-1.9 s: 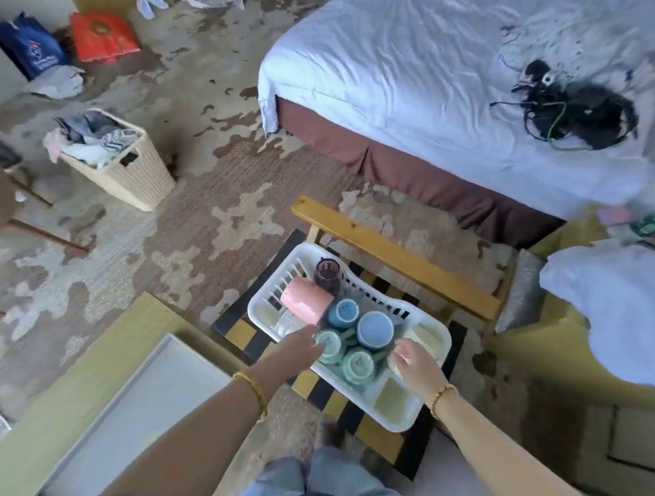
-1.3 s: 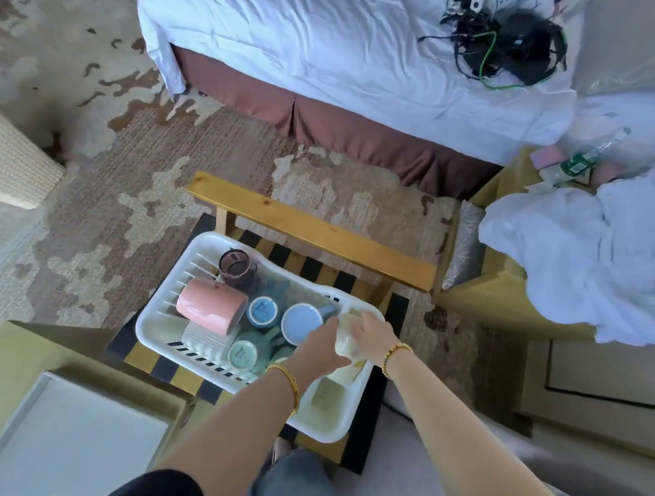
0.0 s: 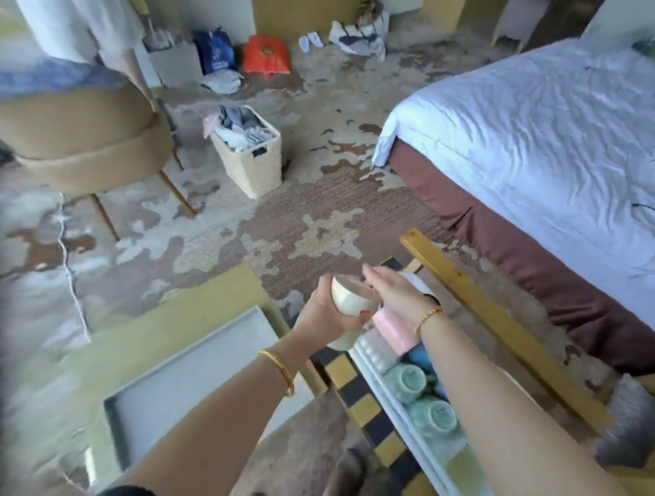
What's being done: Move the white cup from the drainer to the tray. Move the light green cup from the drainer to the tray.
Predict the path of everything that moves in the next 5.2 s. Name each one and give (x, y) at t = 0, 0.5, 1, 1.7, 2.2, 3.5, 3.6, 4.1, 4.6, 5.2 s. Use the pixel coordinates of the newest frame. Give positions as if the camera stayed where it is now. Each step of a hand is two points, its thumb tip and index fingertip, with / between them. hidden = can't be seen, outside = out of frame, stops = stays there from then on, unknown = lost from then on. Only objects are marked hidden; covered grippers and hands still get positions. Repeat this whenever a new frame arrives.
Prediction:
white mug with yellow print: (351, 305) (212, 342) (173, 384) (131, 384) (130, 380) (119, 380) stops
light green tapered mug: (433, 416) (433, 416) (433, 416) (433, 416) (433, 416) (433, 416) (433, 416) (445, 421) (447, 432) (373, 439)
left hand: (368, 312)/(341, 279) (208, 349)/(186, 326) (178, 414)/(135, 394) (130, 411)/(87, 394) (133, 410)/(84, 398) (404, 416)/(403, 397) (420, 419)/(416, 396) (448, 426)/(437, 390) (455, 434)/(437, 401) (387, 428)/(357, 389)
right hand: (360, 267)/(358, 280) (229, 330)/(220, 341) (192, 384)/(184, 389) (142, 384)/(141, 384) (160, 388)/(157, 385) (426, 388)/(415, 377) (437, 394)/(430, 390) (456, 391)/(445, 390) (458, 391)/(447, 389) (401, 392)/(383, 379)

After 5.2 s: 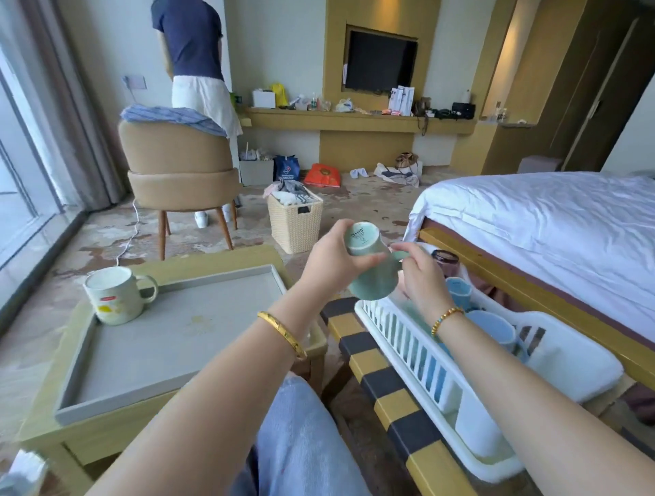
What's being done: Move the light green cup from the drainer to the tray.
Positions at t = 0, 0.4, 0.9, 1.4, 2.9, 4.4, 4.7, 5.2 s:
light green tapered mug: (370, 263) (203, 289) (181, 294) (184, 290) (180, 286) stops
light green tapered mug: (425, 309) (425, 309) (425, 309) (425, 309) (425, 309) (420, 288) (387, 257) (268, 272)
left hand: (386, 254)/(359, 223) (213, 284)/(193, 256) (188, 288)/(173, 266) (188, 280)/(174, 263) (397, 279)/(398, 267) (430, 279)/(405, 253) (400, 256)/(383, 224) (276, 272)/(261, 241)
right hand: (407, 256)/(388, 246) (242, 285)/(234, 292) (209, 293)/(206, 296) (209, 288)/(209, 280) (431, 267)/(419, 266) (455, 285)/(440, 271) (426, 262)/(414, 245) (303, 273)/(296, 270)

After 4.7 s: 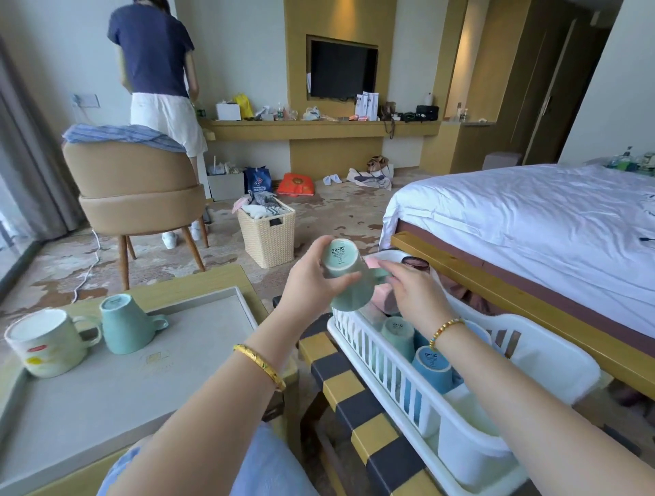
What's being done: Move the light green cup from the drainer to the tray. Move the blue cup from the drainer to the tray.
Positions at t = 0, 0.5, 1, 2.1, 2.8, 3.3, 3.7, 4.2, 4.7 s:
light green tapered mug: (348, 274) (220, 301) (197, 321) (193, 303) stops
left hand: (360, 274)/(340, 239) (228, 301)/(210, 269) (202, 315)/(183, 291) (197, 295)/(177, 278) (200, 367)/(187, 375) (185, 403)/(183, 401) (222, 323)/(223, 330) (403, 311)/(402, 304) (442, 387)/(427, 353)
right hand: (391, 275)/(377, 258) (262, 297)/(255, 295) (225, 316)/(230, 319) (211, 315)/(220, 294) (198, 365)/(201, 373) (196, 403)/(200, 397) (250, 312)/(245, 321) (436, 293)/(423, 295) (464, 316)/(448, 313)

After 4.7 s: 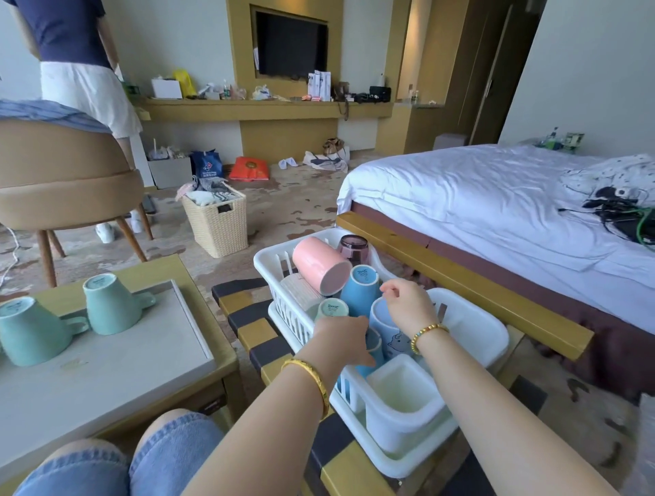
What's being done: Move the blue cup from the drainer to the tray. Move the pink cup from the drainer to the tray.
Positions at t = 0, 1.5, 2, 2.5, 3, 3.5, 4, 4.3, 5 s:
blue tapered mug: (369, 350) (278, 264) (92, 316) outside outside outside outside outside outside
left hand: (372, 359)/(360, 329) (274, 250)/(262, 220) (65, 304)/(37, 266) outside outside outside outside outside (166, 258)/(175, 239)
right hand: (393, 289)/(380, 288) (322, 256)/(308, 244) (126, 304)/(131, 304) (6, 383)/(18, 385) outside outside outside/(1, 371) (0, 394)/(2, 375) (200, 248)/(198, 263)

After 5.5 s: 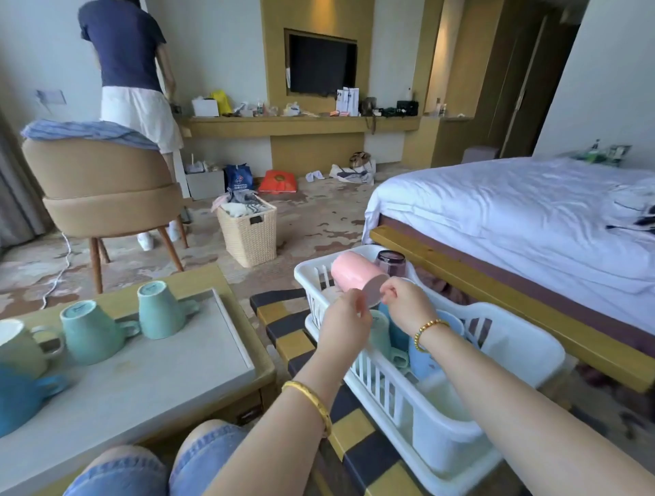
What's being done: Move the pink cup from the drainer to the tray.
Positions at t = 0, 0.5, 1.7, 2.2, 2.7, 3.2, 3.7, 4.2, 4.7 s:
light green tapered mug: (379, 334) (382, 344) (365, 311) (343, 278) (180, 293) (74, 371) (91, 363) (91, 359) (95, 359)
left hand: (360, 306)/(365, 296) (374, 329)/(367, 313) (356, 281)/(335, 274) (349, 259)/(336, 262) (185, 263)/(170, 268) (92, 365)/(63, 349) (102, 355)/(76, 340) (102, 352)/(68, 337) (109, 367)/(70, 345)
right hand: (390, 291)/(379, 292) (396, 310)/(389, 317) (384, 302)/(388, 307) (374, 275)/(372, 282) (221, 285)/(222, 290) (119, 371)/(129, 371) (141, 359)/(144, 353) (146, 357)/(142, 348) (151, 355)/(142, 354)

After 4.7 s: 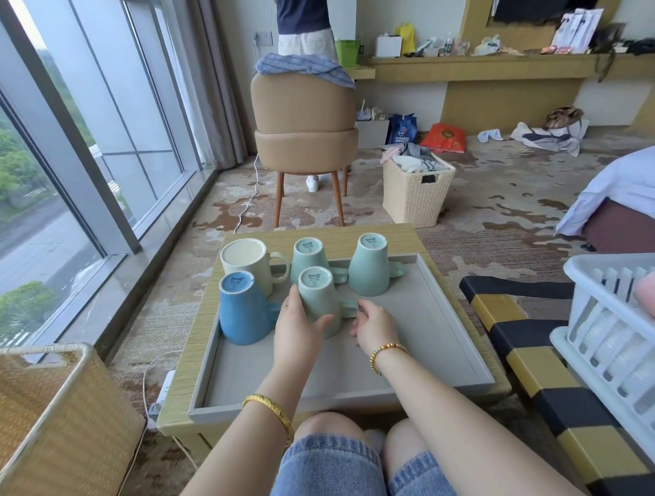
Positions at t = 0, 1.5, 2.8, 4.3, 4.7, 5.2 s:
pink cup: (646, 292) (646, 292) (636, 296) outside (594, 243) (451, 268)
left hand: (331, 314)/(300, 280) outside outside outside outside (469, 339)/(489, 311)
right hand: (361, 313)/(349, 306) outside outside outside outside (524, 264)/(503, 283)

